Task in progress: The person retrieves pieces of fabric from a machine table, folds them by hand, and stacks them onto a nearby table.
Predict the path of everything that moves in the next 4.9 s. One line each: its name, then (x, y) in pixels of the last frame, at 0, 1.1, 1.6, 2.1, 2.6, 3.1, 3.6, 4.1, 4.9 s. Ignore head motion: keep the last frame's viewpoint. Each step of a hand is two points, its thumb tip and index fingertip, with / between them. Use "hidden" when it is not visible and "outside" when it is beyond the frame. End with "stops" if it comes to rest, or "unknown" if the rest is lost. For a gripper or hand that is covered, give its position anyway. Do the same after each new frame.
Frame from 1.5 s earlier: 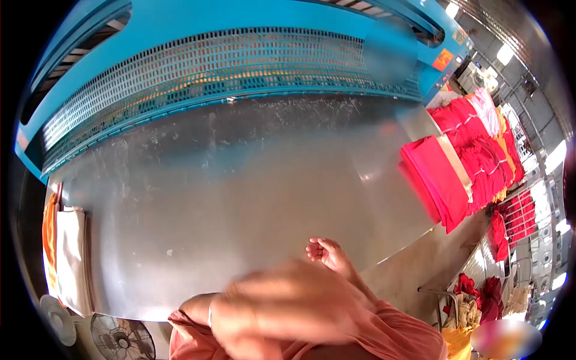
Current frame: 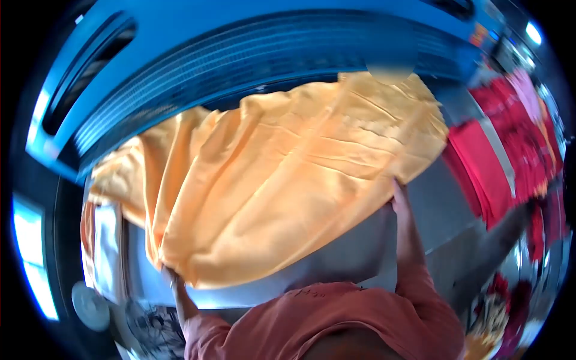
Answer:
yellow satin cloth: (270, 184) (266, 193) (291, 197) (347, 199) (353, 234) (339, 201) (340, 227) (345, 235) outside
left hand: (166, 261)/(166, 257) (162, 214)/(163, 212) (179, 175)/(182, 167) (357, 236)/(343, 212) (252, 292)/(252, 275) (270, 271)/(279, 255) (246, 194)/(244, 178) (271, 218)/(272, 213) (475, 344)/(477, 330)
right hand: (395, 176)/(392, 173) (320, 229)/(321, 218) (412, 250)/(422, 244) (432, 250)/(430, 251) (467, 265)/(460, 258) (421, 252)/(427, 235) (466, 214)/(462, 214) (412, 269)/(409, 264) unknown

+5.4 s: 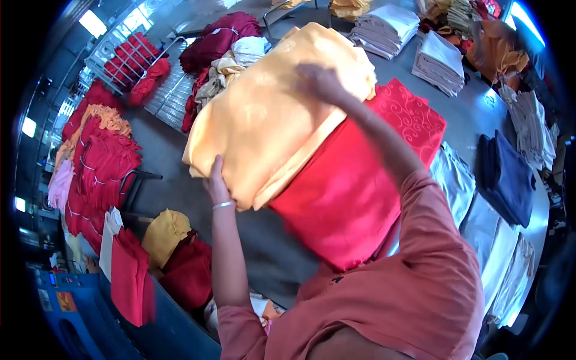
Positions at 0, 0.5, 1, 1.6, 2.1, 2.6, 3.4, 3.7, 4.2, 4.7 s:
yellow satin cloth: (275, 112) (273, 111) (273, 113) (274, 112) (274, 112) (274, 112) (282, 114) (284, 112) (313, 73) (336, 42)
stack of folded yellow cloths: (301, 153) (301, 153) (301, 153) (301, 153) (301, 153) (301, 153) (265, 121) (270, 112) (301, 70) (324, 49)
left hand: (221, 155)/(218, 156) (217, 164)/(220, 161) (275, 298)/(276, 295) outside (260, 306)/(262, 302) (247, 227)/(250, 223) (246, 174)/(258, 174) (236, 176)/(247, 177) (259, 127)/(270, 132) (305, 68)/(317, 73)
right hand: (296, 86)/(296, 70) (281, 99)/(281, 85) (195, 201)/(189, 189) (233, 351)/(231, 348) (222, 222)/(222, 205) (291, 153)/(303, 142) (285, 142)/(298, 135) (290, 140)/(308, 132) (331, 70)/(344, 71) (317, 37)/(324, 32)

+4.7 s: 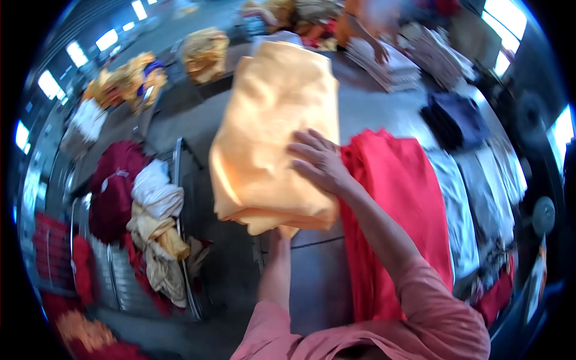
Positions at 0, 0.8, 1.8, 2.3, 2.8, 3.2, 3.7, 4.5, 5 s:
yellow satin cloth: (275, 135) (320, 111) stops
stack of folded yellow cloths: (275, 157) (230, 110) stops
folded white satin cloth: (531, 294) (531, 294) (531, 294) (531, 294) (530, 292) (550, 269) (516, 136) (494, 130) hidden
left hand: (270, 198)/(281, 190) (327, 298)/(329, 299) (482, 299)/(482, 297) (508, 274)/(506, 271) (512, 274)/(508, 271) (521, 255)/(518, 253) (505, 233)/(502, 232) (507, 241)/(504, 242) (512, 287)/(509, 287)
right hand: (295, 167)/(293, 148) (410, 305)/(415, 288) (519, 324)/(518, 321) (531, 301)/(530, 299) (534, 300)/(531, 301) (555, 260)/(555, 263) (533, 134)/(532, 131) (517, 200)/(513, 201) (521, 312)/(519, 310)

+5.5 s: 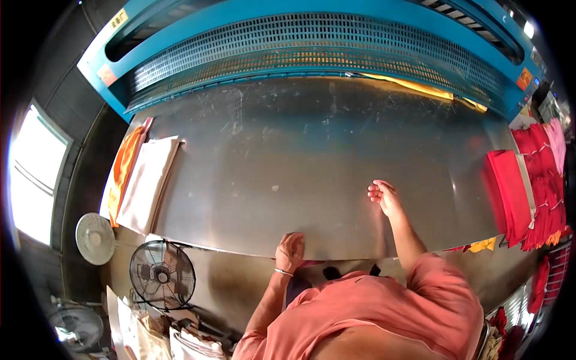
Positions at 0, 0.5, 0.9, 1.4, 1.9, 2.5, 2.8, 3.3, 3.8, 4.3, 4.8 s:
yellow scalloped-edge cloth: (419, 88) (419, 88) (333, 83) (312, 131) (312, 171) (335, 165) (297, 152) (292, 160) (332, 174) (333, 167) (290, 176)
left hand: (301, 240)/(302, 236) (277, 142)/(277, 141) (300, 93)/(298, 87) (242, 190)/(244, 182) (217, 219)/(217, 209) (384, 182)/(382, 163) (252, 140)/(253, 131) (213, 158)/(195, 155) (267, 141)/(271, 140) (370, 234)/(368, 217) (223, 232)/(220, 227)
right hand: (378, 182)/(374, 182) (375, 177)/(372, 179) (378, 174)/(374, 177) (399, 170)/(394, 170) (449, 193)/(455, 183) (401, 160)/(406, 147) (309, 188)/(312, 176) (424, 214)/(428, 209) (435, 225)/(436, 225) (372, 153)/(370, 146) (374, 157)/(374, 157)

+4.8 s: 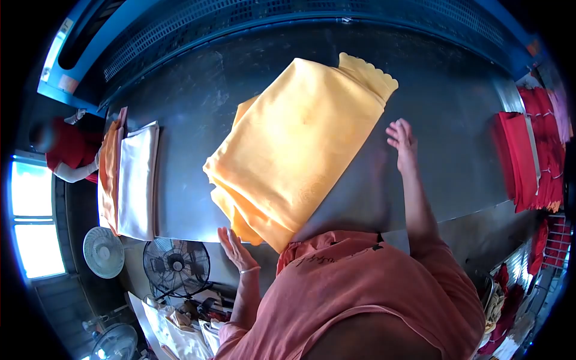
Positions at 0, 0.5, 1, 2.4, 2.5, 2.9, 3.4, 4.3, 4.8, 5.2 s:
yellow scalloped-edge cloth: (297, 148) (293, 137) (288, 136) (302, 138) (303, 142) (343, 158) (340, 142) (313, 148) (305, 151) (299, 146)
left hand: (232, 230)/(227, 223) (268, 180)/(264, 175) (263, 183)/(264, 182) (274, 161)/(274, 154) (344, 208)/(350, 203) (319, 174)/(308, 143) (155, 141)/(148, 140) (240, 187)/(230, 176) stops
right hand: (396, 123)/(394, 119) (354, 115)/(355, 115) (355, 113)/(358, 113) (381, 139)/(375, 141) (381, 154)/(369, 153) (439, 200)/(439, 194) (480, 168)/(487, 168) (370, 154)/(376, 143) (353, 117)/(350, 119) (340, 106)/(339, 114)

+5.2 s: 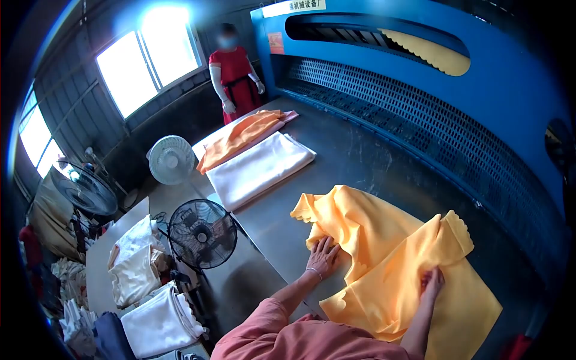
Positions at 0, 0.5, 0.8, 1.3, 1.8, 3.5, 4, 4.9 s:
yellow scalloped-edge cloth: (396, 270) (406, 278) (400, 278) (404, 284) (392, 276) (401, 278) (431, 313) (426, 307)
left hand: (336, 258)/(338, 245) (338, 259)/(339, 244) (335, 255)/(335, 243) (329, 254)/(319, 236) (336, 253)/(328, 235) (316, 239)/(313, 231) (399, 233)/(398, 228) (380, 335)/(382, 328)
right hand: (437, 266)/(431, 270) (448, 251)/(445, 248) (347, 243)/(346, 232) (424, 324)/(430, 320) (424, 326)/(433, 322) (423, 319)/(431, 315) outside (442, 355)/(444, 348)

